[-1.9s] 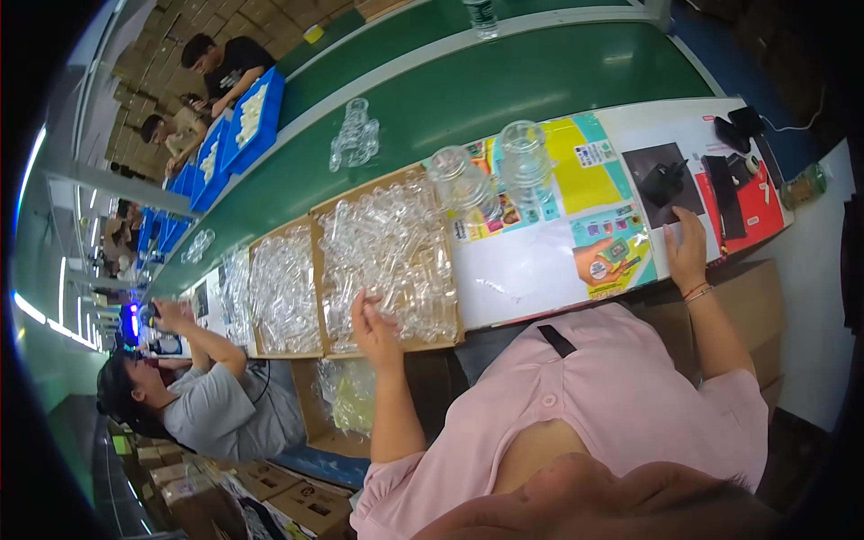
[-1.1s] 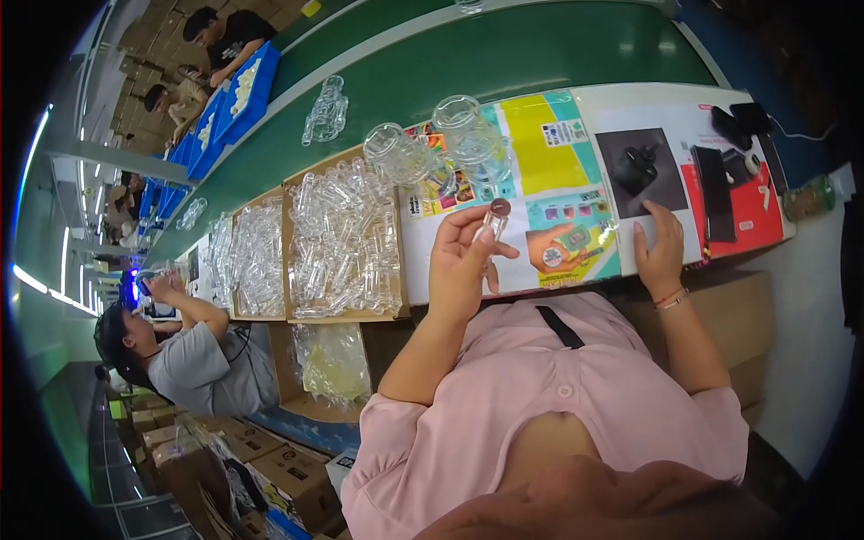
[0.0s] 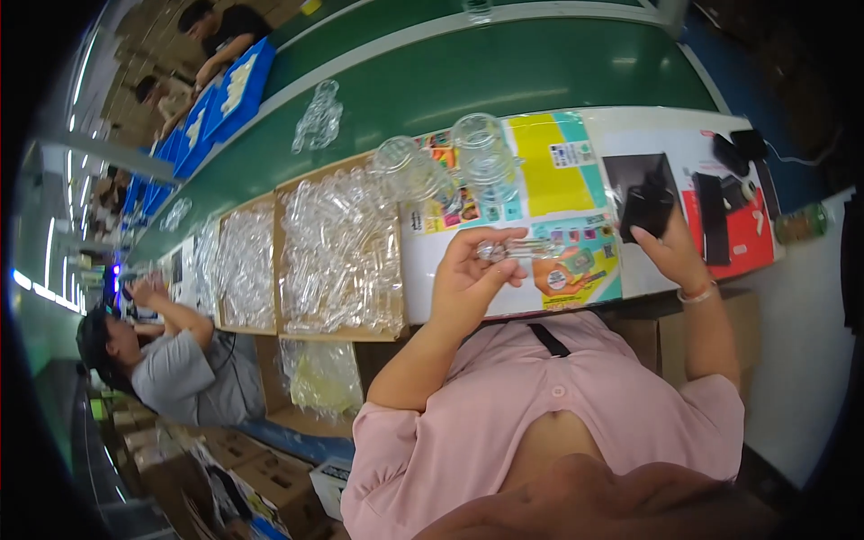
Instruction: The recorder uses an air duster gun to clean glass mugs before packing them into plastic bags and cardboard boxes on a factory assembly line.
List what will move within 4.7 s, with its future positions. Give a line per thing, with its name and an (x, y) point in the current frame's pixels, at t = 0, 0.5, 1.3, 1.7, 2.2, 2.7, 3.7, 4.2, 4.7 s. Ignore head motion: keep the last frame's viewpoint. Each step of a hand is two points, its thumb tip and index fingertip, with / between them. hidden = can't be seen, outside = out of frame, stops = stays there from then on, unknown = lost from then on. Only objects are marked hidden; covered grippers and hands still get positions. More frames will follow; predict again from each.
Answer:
black glue bottle with nozzle: (647, 209) (666, 181) (603, 282) (595, 307) (597, 295) (603, 315) (581, 382) (567, 392) (611, 208)
short clear plastic tube part: (518, 250) (528, 239) (517, 267) (516, 271) (517, 274) (509, 287) (503, 319) (504, 294) (493, 280)
left hand: (510, 261)/(500, 233) (521, 271)/(499, 246) (509, 309)/(478, 287) (506, 314)/(475, 293) (510, 316)/(480, 292) (511, 325)/(493, 300) (507, 337)/(485, 297) (501, 324)/(473, 305) (490, 288)/(473, 258)
right hand: (637, 230)/(638, 193) (705, 197)/(677, 147) (615, 296)/(620, 235) (595, 324)/(614, 269) (607, 309)/(616, 253) (601, 334)/(617, 276) (590, 387)/(605, 386) (585, 395)/(589, 399) (634, 190)/(616, 180)

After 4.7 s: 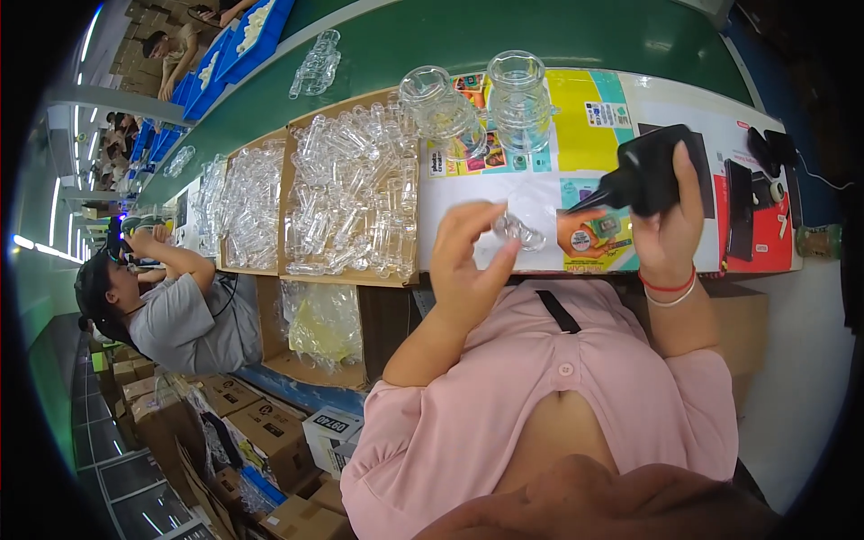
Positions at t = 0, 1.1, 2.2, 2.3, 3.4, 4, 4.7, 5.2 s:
black glue bottle with nozzle: (651, 173) (664, 187) (701, 190) (701, 190) (700, 201) (688, 191) (681, 186) (696, 201)
short clear plastic tube part: (518, 231) (491, 193) stops
short clear plastic tube part: hidden (424, 227) (531, 214) (529, 215) (517, 246) hidden hidden hidden
left hand: (514, 240)/(499, 205) (419, 234)/(403, 222) (519, 218)/(511, 185) (522, 223)/(515, 190) (509, 257)/(505, 232) (382, 204)/(366, 182) (257, 238)/(247, 235) (465, 246)/(437, 215)
right hand: (677, 158)/(658, 145) (683, 169)/(660, 175) (728, 181)/(706, 156) (728, 181)/(706, 157) (724, 191)/(702, 163) (714, 188)/(692, 161) (705, 178)/(682, 162) (723, 188)/(695, 163)

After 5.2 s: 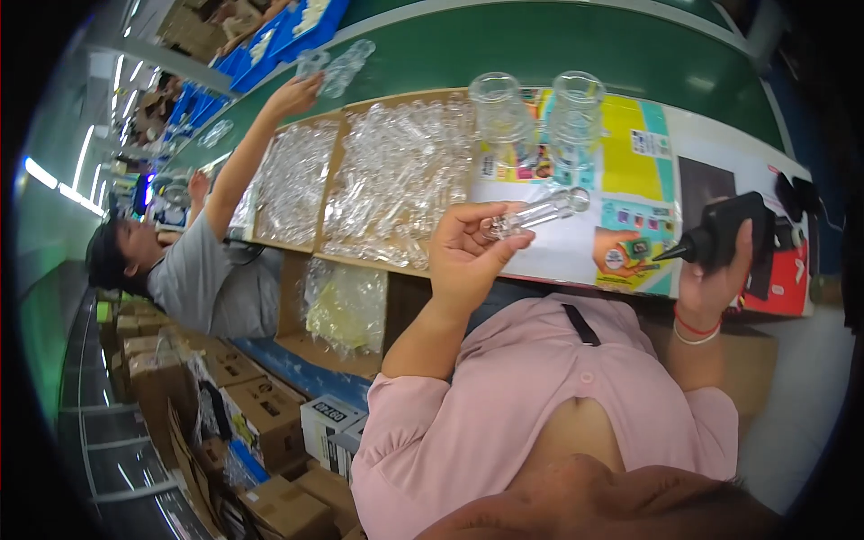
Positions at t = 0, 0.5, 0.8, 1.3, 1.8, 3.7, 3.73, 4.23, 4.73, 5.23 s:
black glue bottle with nozzle: (726, 232) (719, 282) (708, 295) (706, 285) (698, 310) (722, 176) (724, 178) (719, 187) stops
short clear plastic tube part: (540, 213) (620, 245) (620, 244) (620, 244) (606, 243) (604, 242) (608, 243) (610, 254) (633, 246) (673, 219)
left hand: (520, 241)/(499, 207) (596, 273)/(592, 241) (593, 278)/(594, 243) (590, 278)/(591, 247) (584, 272)/(599, 244) (590, 253)/(576, 214) (591, 252)/(579, 214) (601, 228)/(608, 210) (629, 227)/(628, 220) (590, 155)/(555, 123)
right hand: (751, 224)/(729, 198) (738, 303)/(724, 238) (708, 320)/(710, 250) (706, 304)/(691, 250) (674, 325)/(694, 277) (747, 175)/(738, 156) (744, 175)/(734, 161) (734, 184)/(738, 182) (662, 227)/(660, 190) (696, 199)/(681, 179)

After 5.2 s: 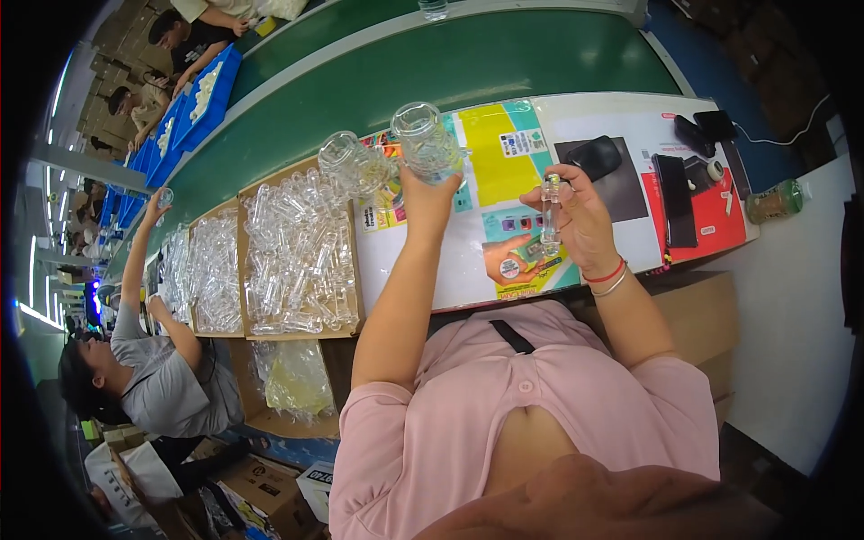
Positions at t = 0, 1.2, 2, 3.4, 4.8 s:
short clear plastic tube part: (414, 236) (414, 236) (414, 236) (414, 236) (456, 265)
short clear plastic tube part: (551, 213) (544, 258) hidden hidden hidden
clear mug-shaped body: (428, 143) (477, 229) (526, 227) (522, 355) (362, 246)
left hand: (460, 176)/(421, 156) (498, 307)/(441, 225) (495, 306)/(468, 222) (509, 374)/(501, 304) (433, 301)/(342, 256)
right hand: (568, 185)/(550, 170) (554, 269)/(552, 224) (571, 206)/(540, 185) (596, 335)/(539, 266) (471, 240)/(458, 228)

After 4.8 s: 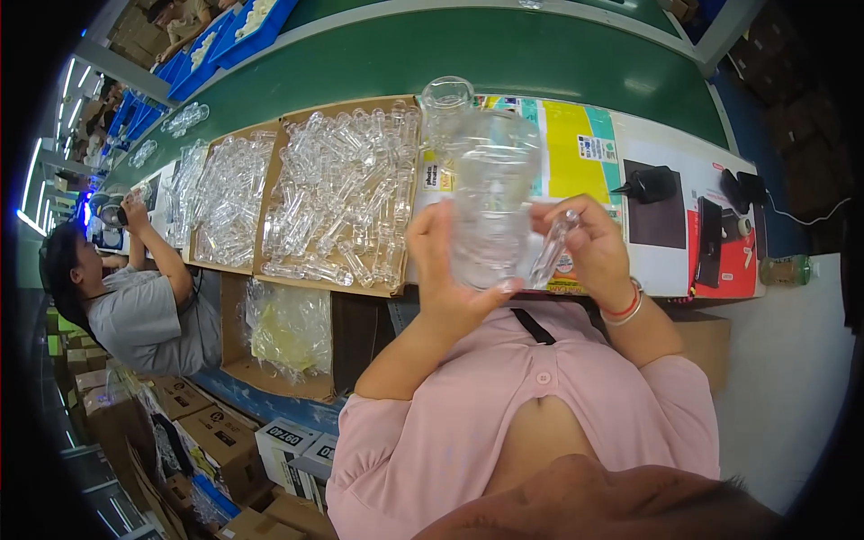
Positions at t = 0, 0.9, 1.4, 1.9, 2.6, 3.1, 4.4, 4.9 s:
short clear plastic tube part: (553, 247) (585, 274) (588, 289) (516, 195) (350, 38) (390, 57) stops
short clear plastic tube part: hidden (458, 273) (475, 280) hidden hidden hidden (337, 58) (337, 58)
clear mug-shaped body: (491, 200) (518, 233) (532, 247) (594, 378) (275, 33) (367, 35) (369, 49) (369, 49)
left hand: (512, 278)/(431, 206) (532, 317)/(459, 231) (544, 323)/(486, 236) (554, 414)/(588, 384) (317, 100)/(274, 98) (357, 49)/(341, 44) (215, 185)/(210, 184) (369, 208)/(360, 188)
right hand: (578, 227)/(555, 212) (590, 291)/(581, 250) (615, 300)/(602, 231) (641, 384)/(587, 364) (622, 235)/(605, 213) (591, 255)/(588, 248) (619, 240)/(619, 226) (662, 192)/(668, 163)

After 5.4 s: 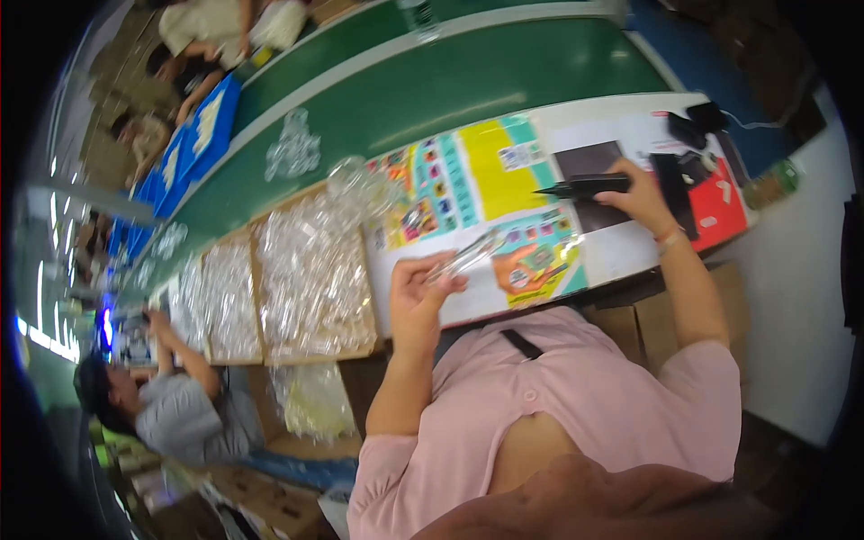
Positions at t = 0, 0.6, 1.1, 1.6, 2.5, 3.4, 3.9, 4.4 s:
black glue bottle with nozzle: (591, 185) (641, 149) (590, 270) (577, 304) (576, 332) (569, 371) (555, 377) (567, 201)
short clear plastic tube part: (463, 256) (496, 275) (494, 277) (490, 282) (474, 292) (471, 319) (482, 298) (457, 288)
left hand: (448, 279)/(434, 262) (484, 305)/(467, 278) (488, 322)/(460, 299) (487, 329)/(458, 307) (476, 322)/(461, 303) (480, 340)/(455, 300) (475, 322)/(447, 298) (468, 291)/(453, 264)
right hand: (603, 196)/(609, 176) (668, 143)/(640, 124) (609, 283)/(583, 229) (581, 318)/(568, 261) (568, 340)/(572, 297) (566, 394)/(578, 360) (557, 375)/(561, 369) (592, 176)/(567, 181)

